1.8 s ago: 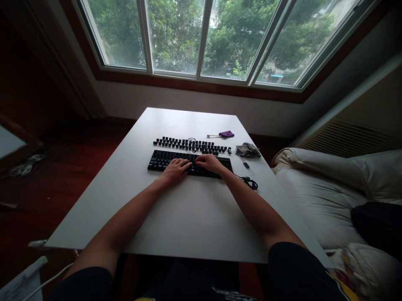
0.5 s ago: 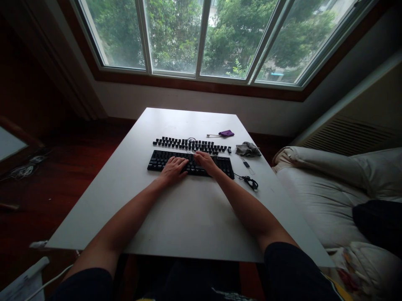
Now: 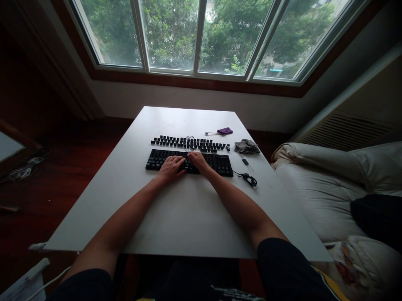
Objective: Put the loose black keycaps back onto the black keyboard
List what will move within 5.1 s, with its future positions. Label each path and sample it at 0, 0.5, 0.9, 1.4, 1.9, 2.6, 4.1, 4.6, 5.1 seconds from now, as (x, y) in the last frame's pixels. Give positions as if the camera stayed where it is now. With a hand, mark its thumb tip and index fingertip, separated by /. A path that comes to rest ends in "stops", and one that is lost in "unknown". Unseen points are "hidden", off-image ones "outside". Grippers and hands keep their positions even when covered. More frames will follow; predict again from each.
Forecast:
small black keycap: (203, 150) (203, 150) (203, 150) (197, 151) (197, 160) (197, 162) hidden hidden hidden
right hand: (188, 155)/(192, 160) (204, 148)/(203, 148) (205, 151)/(203, 149) (199, 152)/(198, 150) (199, 161)/(197, 161) (199, 163)/(198, 162) (210, 148)/(209, 147) stops

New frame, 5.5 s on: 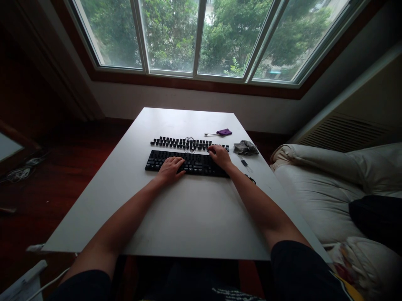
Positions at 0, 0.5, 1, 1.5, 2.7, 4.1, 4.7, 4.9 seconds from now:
black keyboard: (188, 164) (188, 164) (188, 164) (187, 162) (183, 161) stops
small black keycap: (209, 150) (220, 154) (223, 156) (219, 155) (212, 162) hidden hidden hidden
right hand: (210, 152)/(208, 150) (220, 155)/(219, 151) (223, 156)/(222, 154) (218, 158)/(218, 151) (213, 163)/(211, 162) (217, 152)/(217, 155) (213, 153)/(213, 150) (213, 153)/(213, 151)

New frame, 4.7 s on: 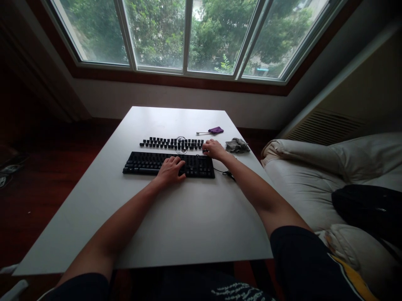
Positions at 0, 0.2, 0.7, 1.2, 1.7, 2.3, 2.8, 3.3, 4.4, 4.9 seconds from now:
small black keycap: (205, 152) (205, 152) (205, 152) (204, 157) (203, 164) hidden hidden hidden hidden hidden
small black keycap: (207, 151) (207, 151) (207, 151) (207, 151) (207, 151) (207, 151) (207, 151) (208, 151) (209, 160) (208, 164)
right hand: (204, 153)/(204, 150) (204, 153)/(204, 151) (203, 153)/(203, 152) (204, 161)/(204, 160) (204, 166)/(204, 165) (207, 158)/(206, 157) (208, 153)/(207, 151) (209, 153)/(208, 152) (210, 164)/(207, 161) (211, 167)/(206, 166)

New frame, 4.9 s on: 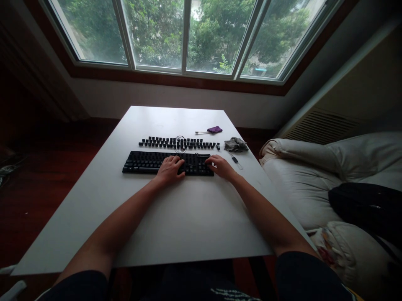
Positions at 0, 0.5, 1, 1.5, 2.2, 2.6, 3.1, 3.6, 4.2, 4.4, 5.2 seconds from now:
long black keycap: (218, 148) (218, 148) (218, 147) (218, 147) (216, 152) (213, 156) (213, 161) stops
right hand: (210, 165)/(205, 164) (218, 150)/(217, 150) (219, 148)/(220, 146) (218, 144)/(221, 144) (217, 154)/(216, 149) (213, 160)/(211, 154) (214, 162)/(212, 159) (212, 163)/(211, 161) stops

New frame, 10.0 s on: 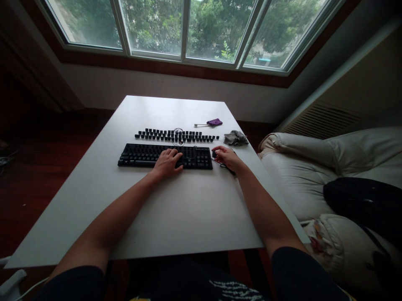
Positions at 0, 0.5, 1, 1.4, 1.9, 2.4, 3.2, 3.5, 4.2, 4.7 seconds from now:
right hand: (214, 153)/(213, 151) (219, 148)/(217, 149) (218, 151)/(215, 147) (220, 149)/(216, 146) (219, 149)/(216, 146) (218, 150)/(215, 148) (213, 154)/(211, 150) (212, 158)/(210, 151) (208, 159)/(204, 151) (209, 160)/(204, 151)

